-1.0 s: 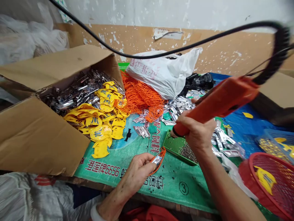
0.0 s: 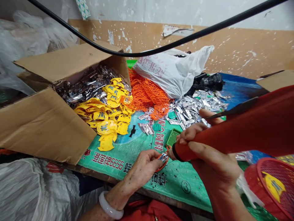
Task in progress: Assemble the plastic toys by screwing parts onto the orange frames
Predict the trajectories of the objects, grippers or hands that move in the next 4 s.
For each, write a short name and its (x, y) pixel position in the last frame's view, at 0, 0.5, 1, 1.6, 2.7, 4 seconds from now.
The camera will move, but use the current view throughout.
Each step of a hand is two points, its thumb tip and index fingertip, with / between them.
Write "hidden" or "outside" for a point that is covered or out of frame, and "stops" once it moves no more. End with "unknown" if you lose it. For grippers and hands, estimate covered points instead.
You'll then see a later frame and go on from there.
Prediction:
orange electric screwdriver: (243, 130) (246, 134) (248, 146) (228, 109) (209, 109) (237, 129)
orange toy frame with silver plate: (164, 159) (164, 160) (165, 160) (160, 155) (159, 152) (161, 149)
left hand: (166, 161)/(164, 165) (165, 163)/(163, 166) (166, 165)/(164, 167) (158, 159)/(159, 159) (159, 155)/(157, 155) (164, 152)/(161, 153)
right hand: (188, 141)/(200, 117) (185, 146)/(200, 118) (181, 152)/(194, 130) (189, 117)/(195, 117) (179, 117)/(184, 117) (190, 143)/(203, 111)

